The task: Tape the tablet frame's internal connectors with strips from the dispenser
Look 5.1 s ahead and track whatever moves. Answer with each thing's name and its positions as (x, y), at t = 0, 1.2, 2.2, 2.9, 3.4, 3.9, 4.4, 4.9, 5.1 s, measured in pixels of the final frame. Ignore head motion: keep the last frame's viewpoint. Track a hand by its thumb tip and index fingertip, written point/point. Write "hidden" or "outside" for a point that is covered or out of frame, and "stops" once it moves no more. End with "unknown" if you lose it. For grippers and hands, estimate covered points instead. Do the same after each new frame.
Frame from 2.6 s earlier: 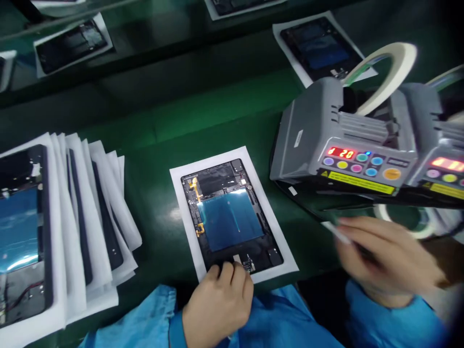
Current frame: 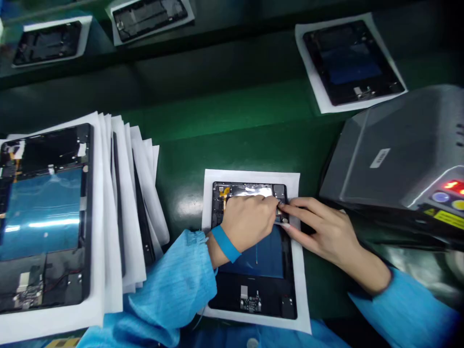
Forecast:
white tape strip: (284, 225) (285, 205) (221, 187) (227, 184) (232, 181) stops
left hand: (273, 208)/(270, 211) (268, 213)/(264, 216) (230, 215)/(226, 197) (226, 207)/(225, 184) (232, 205)/(228, 187) stops
right hand: (285, 221)/(281, 209) (290, 208)/(287, 202) (229, 188)/(228, 185) (226, 198)/(224, 190) (388, 228)/(454, 218) (378, 224)/(431, 213) (384, 230)/(443, 219) (408, 224)/(427, 221) (412, 220)/(425, 220)

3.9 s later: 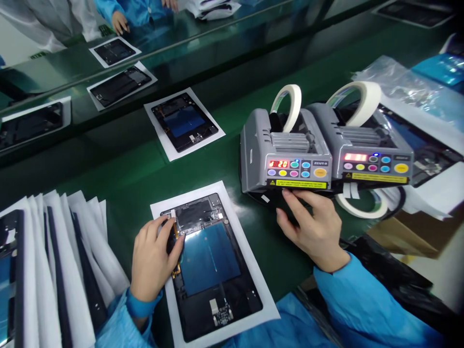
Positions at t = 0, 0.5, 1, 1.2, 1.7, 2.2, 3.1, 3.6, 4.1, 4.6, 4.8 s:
small white tape scrap: hidden (286, 194) (286, 192) (285, 192) (286, 193) (279, 197) (267, 225) stops
white tape strip: hidden hidden hidden hidden hidden hidden (289, 194) (288, 202) (221, 207) (218, 209) (216, 209)
left hand: (181, 234)/(175, 219) (181, 236)/(175, 220) (181, 235)/(176, 219) (181, 235)/(176, 220) (180, 236)/(177, 221) (180, 235)/(176, 220) (218, 255)/(221, 247) (215, 251)/(215, 240) (217, 218)/(217, 221) (215, 219)/(217, 224) (215, 218)/(217, 224)
right hand: (279, 207)/(283, 191) (282, 209)/(287, 193) (290, 200)/(289, 196) (289, 197)/(288, 196) (289, 197)/(287, 199) (286, 203)/(284, 207) (305, 224)/(289, 219) (287, 209)/(288, 212) (226, 209)/(221, 206) (225, 212)/(219, 209) (225, 211)/(219, 209)

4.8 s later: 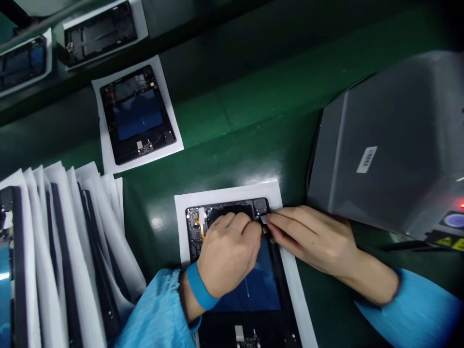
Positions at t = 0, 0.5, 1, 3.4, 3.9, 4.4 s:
white tape strip: (264, 219) (263, 220) (265, 225) hidden outside outside
white tape strip: hidden hidden hidden outside (298, 297) (204, 232)
left hand: (258, 230)/(257, 236) (258, 230)/(256, 237) (258, 234)/(256, 236) outside/(230, 327) (213, 276)/(208, 252) (215, 268)/(207, 237)
right hand: (274, 223)/(267, 220) (270, 225)/(265, 222) (274, 240)/(262, 224) outside (318, 306)/(305, 298) (209, 228)/(204, 227)

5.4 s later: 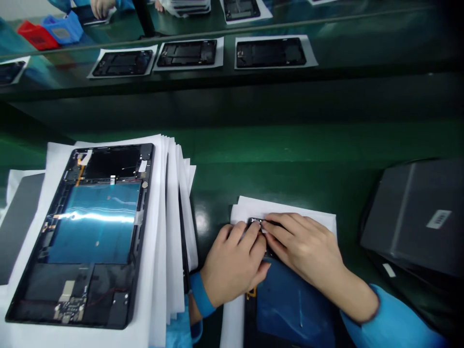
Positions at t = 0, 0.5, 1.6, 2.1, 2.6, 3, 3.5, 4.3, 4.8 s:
white tape strip: (262, 227) (274, 220) stops
white tape strip: hidden hidden outside outside outside (379, 273) (350, 269) (349, 271) (349, 275)
left hand: (270, 262)/(264, 235) (264, 247)/(271, 222) (268, 246)/(275, 224) (268, 245)/(275, 224) (267, 245)/(275, 225) (327, 277)/(318, 263) (335, 255)/(327, 258) (341, 259)/(334, 263) (339, 257)/(331, 263)
right hand: (271, 230)/(265, 225) (333, 286)/(319, 268) outside outside outside (393, 281)/(382, 271) (358, 270)/(342, 249) (357, 270)/(342, 247) (352, 273)/(336, 246)

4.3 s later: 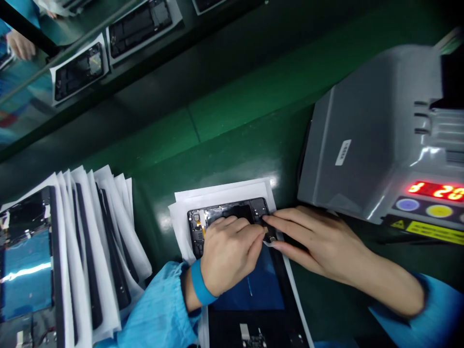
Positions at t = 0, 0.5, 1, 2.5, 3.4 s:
white tape strip: (267, 244) (267, 247) (265, 254) (262, 251) (259, 222)
left hand: (262, 233)/(263, 236) (261, 231)/(260, 237) (256, 229)/(258, 229) (253, 235)/(252, 237) (254, 232)/(252, 238)
right hand: (276, 239)/(265, 220) (272, 243)/(262, 220) (273, 251)/(265, 226) (272, 249)/(259, 235) (267, 225)/(263, 219)

